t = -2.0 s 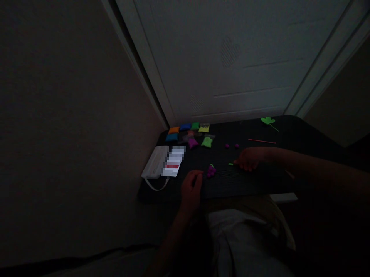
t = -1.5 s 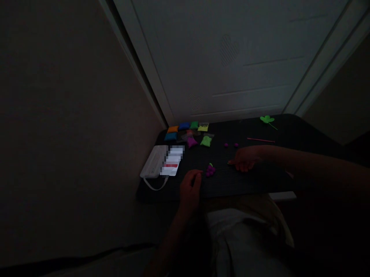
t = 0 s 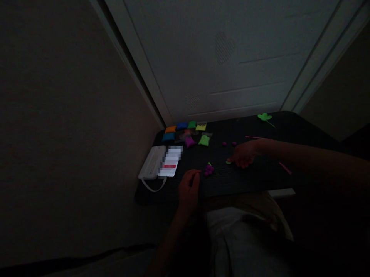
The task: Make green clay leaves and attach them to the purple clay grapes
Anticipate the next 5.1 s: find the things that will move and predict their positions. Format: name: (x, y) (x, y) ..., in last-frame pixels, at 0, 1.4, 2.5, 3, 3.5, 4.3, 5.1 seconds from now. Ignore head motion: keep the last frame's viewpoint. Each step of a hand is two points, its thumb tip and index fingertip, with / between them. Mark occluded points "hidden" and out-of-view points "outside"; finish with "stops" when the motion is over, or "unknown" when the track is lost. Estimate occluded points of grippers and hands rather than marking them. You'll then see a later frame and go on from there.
small green clay leaf piece: (229, 162) (220, 176) (228, 186) (229, 186) (232, 188) (232, 196) (233, 196)
left hand: (198, 174)/(201, 172) (218, 180)/(220, 178) (219, 193)/(224, 188) (220, 194)/(224, 189) (222, 195)/(227, 190) (223, 199)/(228, 196) (225, 200)/(230, 198)
right hand: (228, 162)/(239, 167) (235, 183)/(222, 178) (233, 190)/(233, 186) (234, 189)/(233, 184) (236, 191)/(235, 185) (240, 196)/(237, 196) (240, 197)/(235, 197)

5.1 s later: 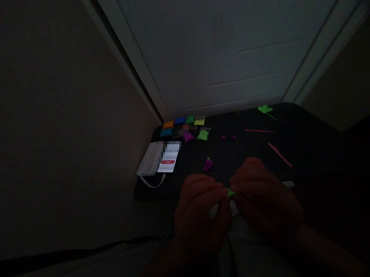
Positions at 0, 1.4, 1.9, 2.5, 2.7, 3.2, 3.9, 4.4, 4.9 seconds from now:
small green clay leaf piece: (231, 193) (242, 206) (236, 205) (233, 209) (232, 204) (228, 183) (236, 187) (237, 190) (235, 191)
left hand: (222, 196)/(228, 196) (221, 211)/(229, 206) (230, 209)/(232, 207) (229, 207)/(228, 209) (227, 204)/(227, 205) (223, 181)/(225, 182) (232, 186)/(230, 186) (231, 189)/(228, 189) (229, 190)/(227, 189)
right hand: (238, 195)/(233, 194) (243, 206)/(240, 207) (240, 212)/(236, 205) (239, 217)/(239, 213) (237, 209)/(237, 207) (237, 198)/(230, 181) (239, 198)/(232, 183) (235, 199)/(229, 189) (232, 202)/(227, 188)

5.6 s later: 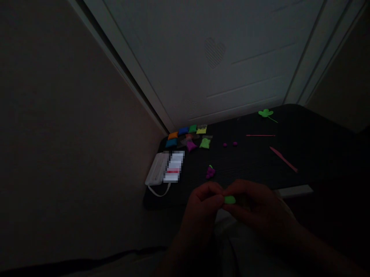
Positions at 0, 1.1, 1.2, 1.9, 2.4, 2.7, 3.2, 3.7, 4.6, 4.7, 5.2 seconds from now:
small green clay leaf piece: (230, 200) (228, 198) (228, 198) (228, 196) (228, 189) (227, 188) (227, 191) (227, 192) (237, 172) (236, 172) (234, 173)
left hand: (224, 198)/(222, 200) (222, 197)/(221, 198) (222, 196)/(222, 198) (223, 194)/(224, 196) (220, 188)/(223, 194) (223, 197)/(222, 189) (220, 199)/(223, 192) (221, 197)/(221, 192) (208, 176)/(199, 169) (211, 177)/(201, 170) (215, 174)/(208, 169)
right hand: (227, 207)/(224, 200) (230, 206)/(227, 199) (229, 205)/(228, 199) (230, 204)/(228, 199) (232, 192)/(229, 188) (232, 193)/(230, 188) (232, 196)/(229, 192) (232, 198)/(230, 193) (241, 177)/(241, 174) (240, 177)/(240, 174) (237, 177)/(236, 174)

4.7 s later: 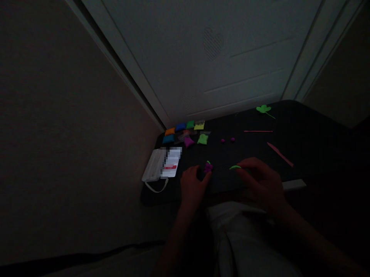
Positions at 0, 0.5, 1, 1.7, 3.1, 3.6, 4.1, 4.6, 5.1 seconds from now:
small green clay leaf piece: (235, 167) (233, 168) (229, 174) (226, 178) (224, 179) (224, 179) (226, 181) stops
left hand: (209, 172)/(199, 166) (213, 169)/(206, 165) (221, 184)/(218, 174) (219, 182)/(219, 179) (219, 184)/(220, 180) (220, 185)/(221, 179) (221, 187)/(218, 178) (221, 189)/(222, 183) (221, 188)/(221, 183)
right hand: (239, 171)/(239, 169) (236, 172)/(235, 169) (232, 178)/(231, 175) (231, 182)/(228, 179) (229, 185)/(226, 180) (229, 184)/(225, 180) (232, 185)/(228, 181) stops

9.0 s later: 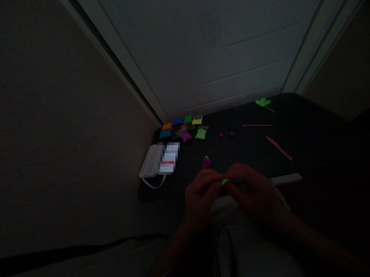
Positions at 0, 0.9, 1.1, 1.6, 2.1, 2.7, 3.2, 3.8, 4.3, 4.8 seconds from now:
small green clay leaf piece: (225, 182) (223, 180) (222, 180) (222, 181) (223, 185) (222, 185) (221, 185) (221, 182) (223, 178) (218, 174)
left hand: (218, 184)/(223, 177) (217, 183)/(222, 177) (218, 183)/(223, 179) (219, 185)/(224, 179) (219, 187)/(226, 182) (219, 182)/(223, 186) (219, 180)/(222, 183) (219, 178)/(223, 178) (218, 177)/(224, 175) (213, 173)/(218, 170)
right hand: (229, 184)/(224, 180) (226, 181)/(223, 176) (226, 182)/(224, 177) (225, 182)/(223, 177) (225, 186)/(223, 179) (224, 187)/(222, 180) (224, 187)/(220, 180) (224, 183)/(220, 178) (226, 180)/(222, 174) (223, 178)/(219, 171)

